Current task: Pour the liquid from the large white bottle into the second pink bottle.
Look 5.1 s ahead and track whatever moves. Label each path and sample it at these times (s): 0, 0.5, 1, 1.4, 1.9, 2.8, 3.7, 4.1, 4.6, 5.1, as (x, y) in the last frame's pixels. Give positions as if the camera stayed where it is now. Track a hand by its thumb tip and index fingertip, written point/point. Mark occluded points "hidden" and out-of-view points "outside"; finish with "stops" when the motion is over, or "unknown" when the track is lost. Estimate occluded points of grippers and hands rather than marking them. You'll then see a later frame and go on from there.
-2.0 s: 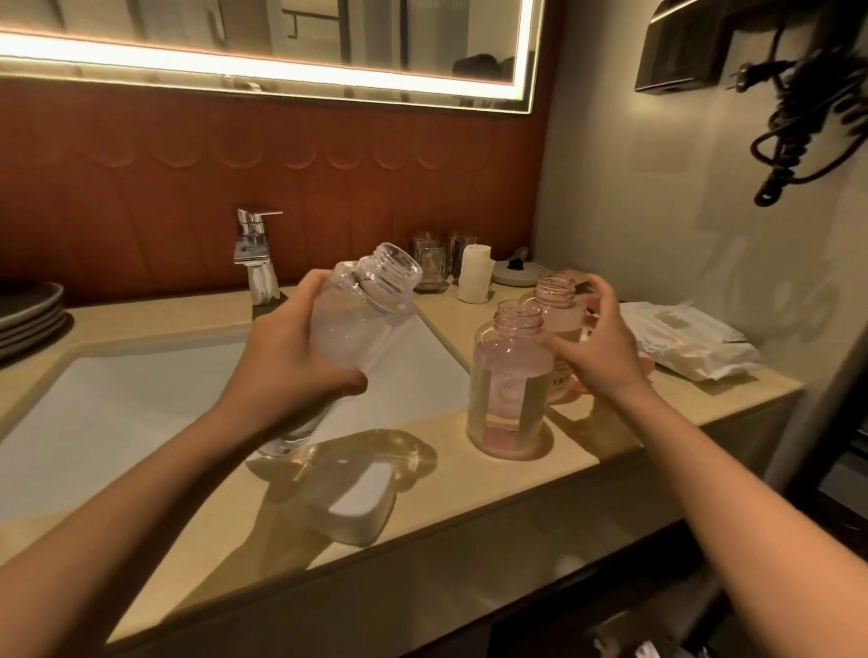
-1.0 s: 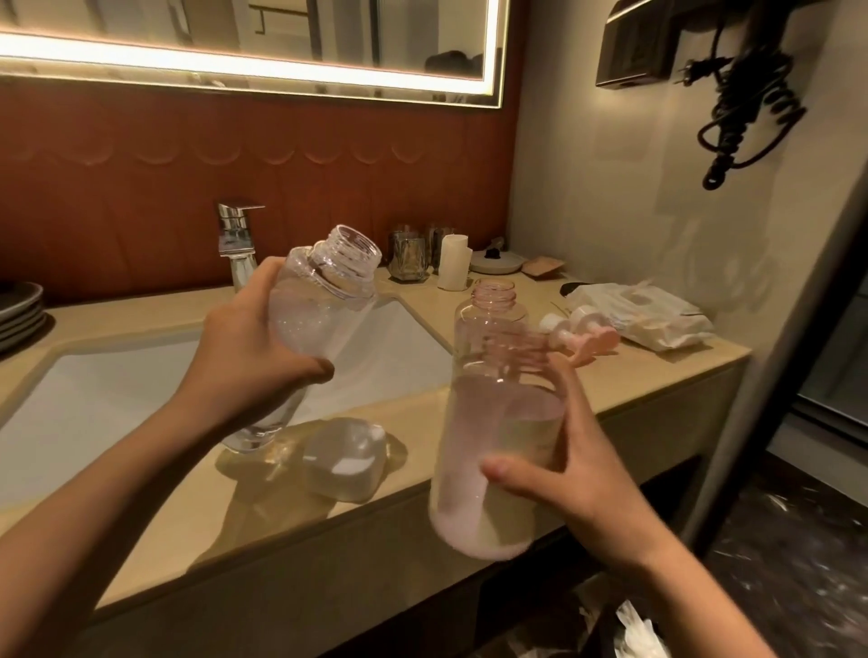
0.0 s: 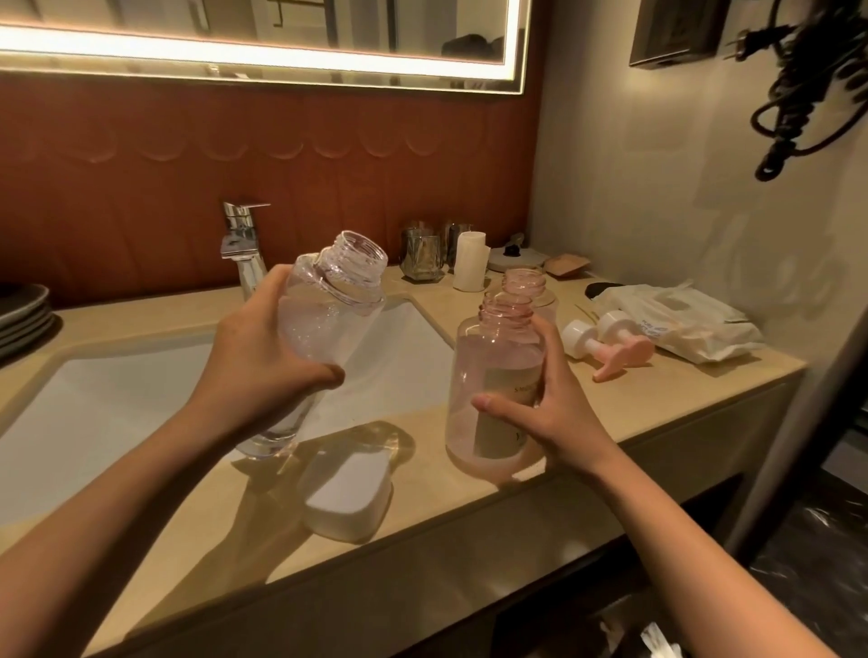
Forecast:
large clear-white bottle: (312, 342) (334, 331) (380, 312) (387, 298) (387, 290) (385, 275) (382, 269) stops
translucent pink bottle: (495, 389) (521, 356) (515, 363) stops
translucent pink bottle: (525, 326) (556, 308) stops
left hand: (348, 372)/(330, 277) (365, 358)/(349, 267) (408, 349)/(412, 260) (424, 332)/(428, 243) (418, 318)/(436, 240) (410, 297)/(445, 220) (408, 287)/(450, 214) stops
right hand: (473, 401)/(512, 302) (507, 381)/(534, 293) (487, 403)/(527, 306) (479, 399)/(531, 303) (486, 401)/(525, 307) (486, 401)/(525, 304) (491, 399)/(525, 304) (491, 400)/(527, 303) (487, 405)/(526, 303) (538, 342)/(515, 306)

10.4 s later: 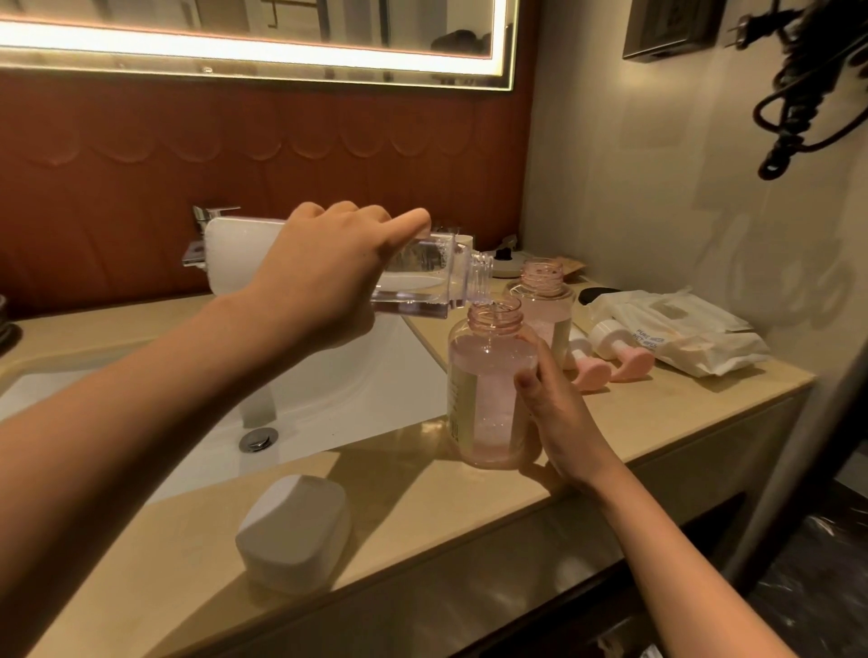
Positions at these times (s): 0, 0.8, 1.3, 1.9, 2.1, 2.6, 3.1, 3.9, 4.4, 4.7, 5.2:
large clear-white bottle: (345, 267) (344, 267) (345, 266) (344, 264) (345, 264) (345, 263) (346, 260) (346, 257) (347, 253) (348, 249) (351, 241)
left hand: (366, 278)/(425, 204) (367, 275)/(427, 203) (365, 273)/(424, 204) (371, 270)/(429, 205) (367, 269)/(428, 205) (374, 261)/(434, 194) (374, 259)/(436, 194) (373, 251)/(442, 184) (376, 241)/(447, 175) (379, 240)/(451, 174) (388, 234)/(461, 171)

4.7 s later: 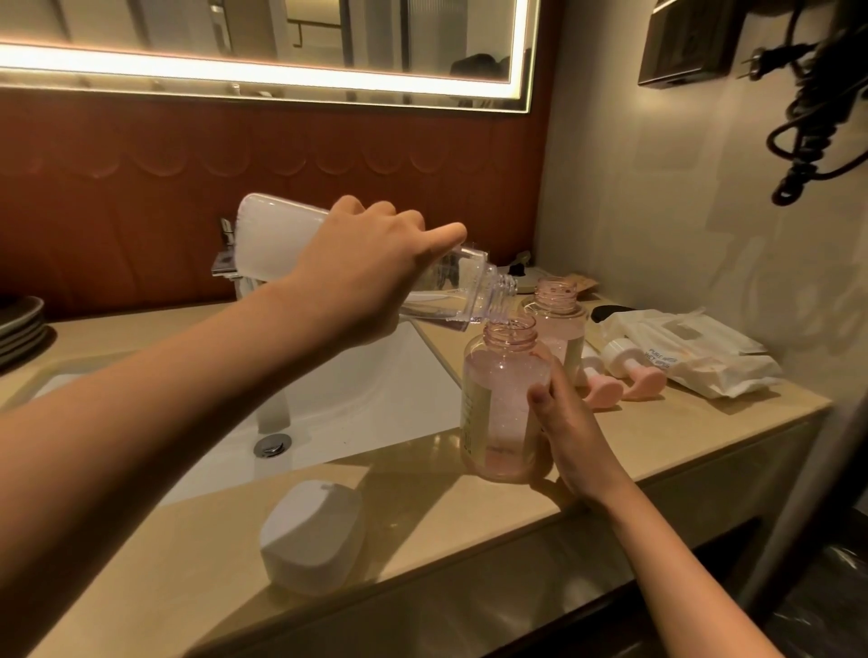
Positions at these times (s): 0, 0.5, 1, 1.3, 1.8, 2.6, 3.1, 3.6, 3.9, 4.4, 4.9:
large clear-white bottle: (372, 266) (375, 259) (378, 253) (379, 248) (380, 240) (399, 215) (411, 197) (423, 191) (428, 184) (423, 187) (392, 223)
left hand: (401, 258)/(472, 198) (410, 252)/(481, 195) (415, 249)/(485, 196) (415, 248)/(488, 196) (424, 247)/(492, 198) (442, 240)/(510, 197) (449, 239)/(514, 201) (451, 233)/(519, 198) (455, 226)/(528, 196) (460, 225)/(534, 195) (440, 250)/(505, 211)

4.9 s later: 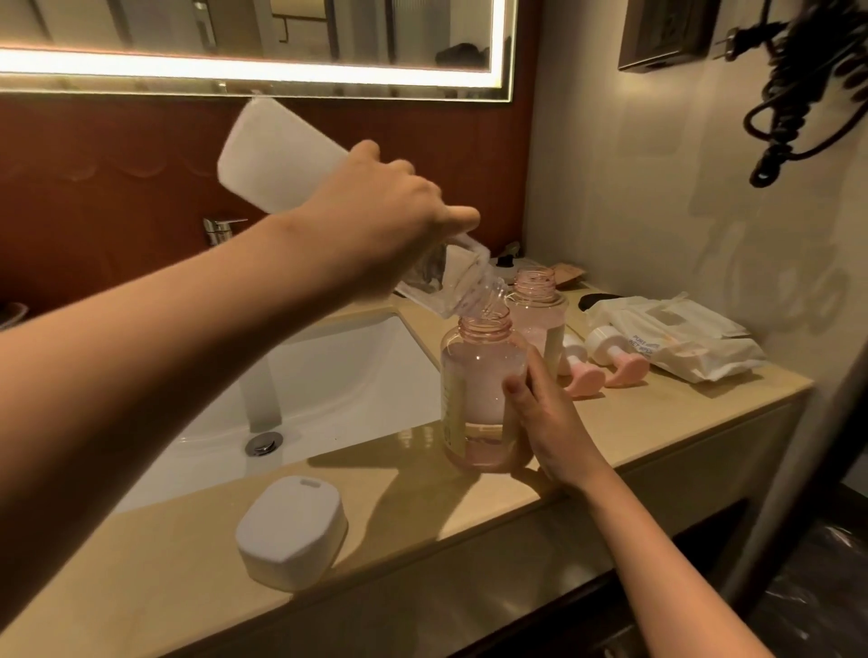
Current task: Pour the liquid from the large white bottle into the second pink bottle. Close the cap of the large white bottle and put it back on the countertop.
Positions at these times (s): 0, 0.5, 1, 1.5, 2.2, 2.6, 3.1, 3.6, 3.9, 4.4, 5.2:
large clear-white bottle: (362, 217) (338, 305) (247, 356) (108, 456) (99, 451) (99, 451) (90, 453) (82, 452) (88, 449) (70, 449) (55, 459)
white square bottle cap: (292, 532) (292, 532) (292, 532) (292, 532) (254, 465) (2, 223) outside outside outside outside outside
translucent pink bottle: (484, 392) (482, 392) (464, 389) stops
left hand: (411, 243)/(475, 201) (370, 348)/(405, 246) (294, 378)/(246, 285) (153, 453)/(57, 335) outside outside (162, 486)/(10, 379) (147, 499)/(48, 383) (164, 494)/(65, 379) (137, 493)/(67, 383) (157, 485)/(78, 381)
right hand: (502, 372)/(488, 334) (504, 373)/(487, 331) (532, 365)/(524, 331) (279, 529)/(287, 454) (187, 491)/(232, 401) outside/(5, 143) outside outside outside outside outside

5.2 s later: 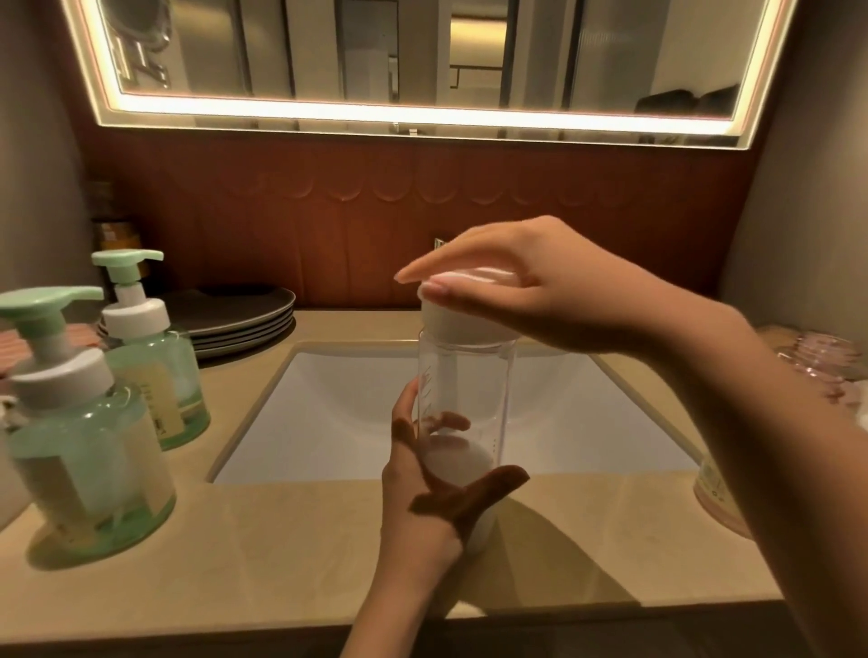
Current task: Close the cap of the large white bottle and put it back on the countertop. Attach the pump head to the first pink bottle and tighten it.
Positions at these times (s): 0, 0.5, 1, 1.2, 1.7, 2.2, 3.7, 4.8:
large clear-white bottle: (462, 426) (463, 427) (465, 425) (463, 426) (554, 423) (738, 315) (789, 336) (789, 336)
white square bottle cap: (468, 307) (462, 304) (462, 303) (461, 299) (589, 305) (779, 227) (805, 264) (805, 264)
left hand: (534, 468)/(428, 365) (541, 461)/(433, 369) (550, 471)/(429, 373) (544, 475)/(423, 369) (603, 454)/(504, 355) (628, 368)/(664, 358) (783, 453)/(715, 373) (800, 476)/(731, 401)
right hand: (416, 283)/(387, 267) (413, 306)/(430, 283) (377, 300)/(462, 289) (376, 297)/(479, 291) (540, 329)/(523, 258) (734, 221)/(745, 205) (829, 454)/outside outside

